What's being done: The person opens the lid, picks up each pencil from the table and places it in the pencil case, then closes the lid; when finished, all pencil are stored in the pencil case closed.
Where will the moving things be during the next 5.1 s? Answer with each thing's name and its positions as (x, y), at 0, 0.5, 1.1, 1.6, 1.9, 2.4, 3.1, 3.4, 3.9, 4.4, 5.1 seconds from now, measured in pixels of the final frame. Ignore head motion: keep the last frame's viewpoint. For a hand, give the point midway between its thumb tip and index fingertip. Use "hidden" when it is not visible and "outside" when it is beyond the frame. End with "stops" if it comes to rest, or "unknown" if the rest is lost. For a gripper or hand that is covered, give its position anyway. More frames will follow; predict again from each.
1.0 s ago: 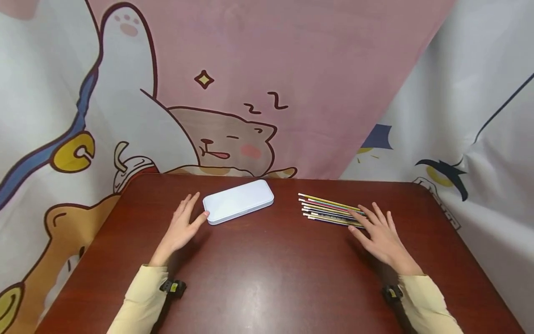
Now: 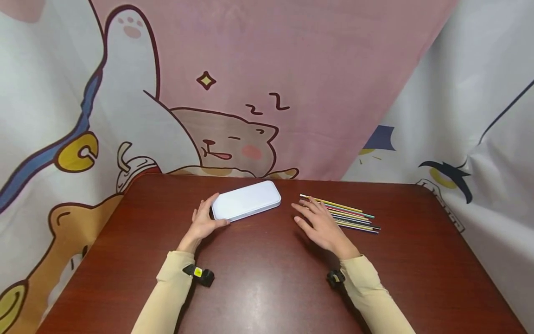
white hinged pencil case: (246, 201) (249, 206) (248, 207) (249, 206) (249, 207) (247, 208) (248, 212) (249, 212) (249, 212) (250, 212) (250, 207)
right hand: (300, 213) (278, 217) (261, 214) (259, 210) (260, 210) (258, 210) (261, 206) (272, 206) (289, 205) (289, 200) (290, 180)

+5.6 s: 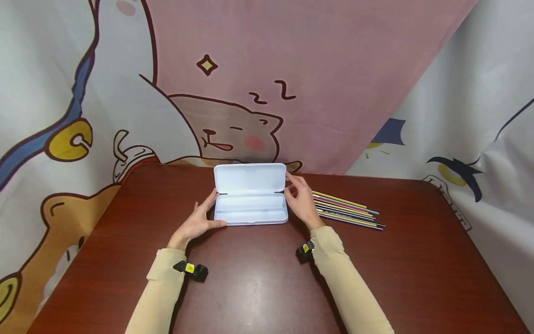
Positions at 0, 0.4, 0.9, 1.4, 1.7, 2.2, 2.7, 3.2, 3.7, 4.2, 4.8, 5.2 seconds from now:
dark blue striped pencil: (348, 223) (348, 223) (348, 223) (348, 223) (348, 223) (348, 223) (348, 223) (347, 222) (348, 223) (340, 221) (321, 214) (303, 213)
right hand: (292, 180) (293, 181) (304, 188) (329, 202) (346, 210) (363, 219) (370, 227) (372, 227) (374, 228) (364, 224) (345, 217) (327, 215)

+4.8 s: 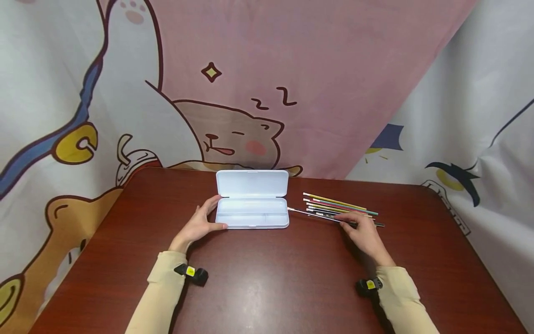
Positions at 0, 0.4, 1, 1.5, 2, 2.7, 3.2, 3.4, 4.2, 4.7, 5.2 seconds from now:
dark blue striped pencil: (321, 217) (304, 216) (285, 211) (271, 211) (260, 211) (252, 211) stops
right hand: (345, 221) (327, 218) (308, 213) (295, 209) (284, 208) (275, 208) (278, 208) (281, 208) (302, 213) (326, 216) (348, 218)

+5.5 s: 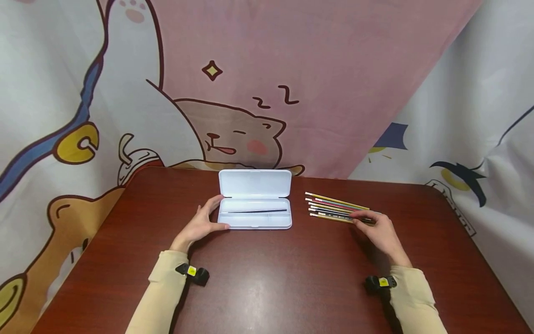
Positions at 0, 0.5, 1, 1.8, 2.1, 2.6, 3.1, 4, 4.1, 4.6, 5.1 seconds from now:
yellow striped pencil: (345, 220) (345, 220) (344, 221) (342, 220) (341, 220) (340, 221) (334, 218) (322, 216) (319, 215) (307, 213) (298, 213)
right hand: (360, 219) (368, 220) (370, 222) (365, 225) (363, 225) (362, 226) (356, 224) (340, 220) (338, 219) (326, 217) (314, 215)

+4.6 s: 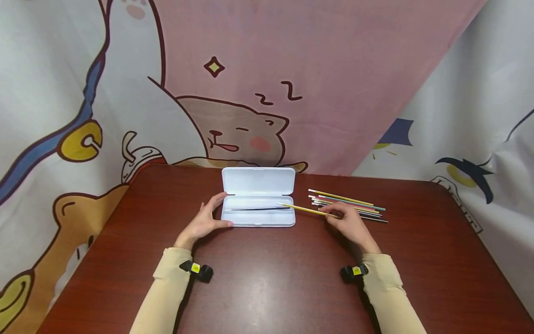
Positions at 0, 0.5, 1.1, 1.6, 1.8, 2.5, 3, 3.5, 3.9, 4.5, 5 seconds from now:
yellow striped pencil: (310, 211) (301, 210) (276, 210) (263, 208) (262, 208) (259, 208) stops
right hand: (329, 214) (317, 213) (296, 210) (282, 207) (282, 207) (278, 207) (285, 205) (311, 211) (333, 212) (353, 214) (358, 219)

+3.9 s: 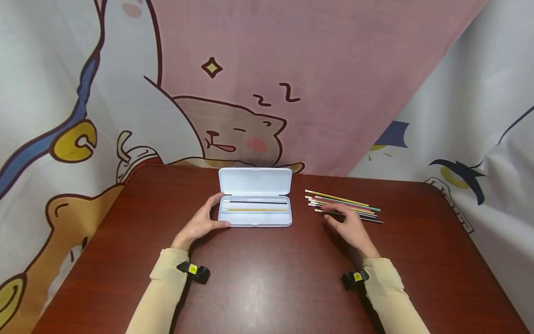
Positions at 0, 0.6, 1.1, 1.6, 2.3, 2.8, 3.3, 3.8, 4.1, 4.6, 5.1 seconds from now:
black striped pencil: (349, 216) (349, 216) (352, 221) (350, 222) (337, 220) (322, 216) (304, 210) (285, 207) (275, 204) (257, 200) (250, 207)
right hand: (330, 212) (349, 214) (354, 220) (353, 221) (340, 219) (326, 214) (308, 211) (292, 208) (282, 205) (262, 201) (254, 207)

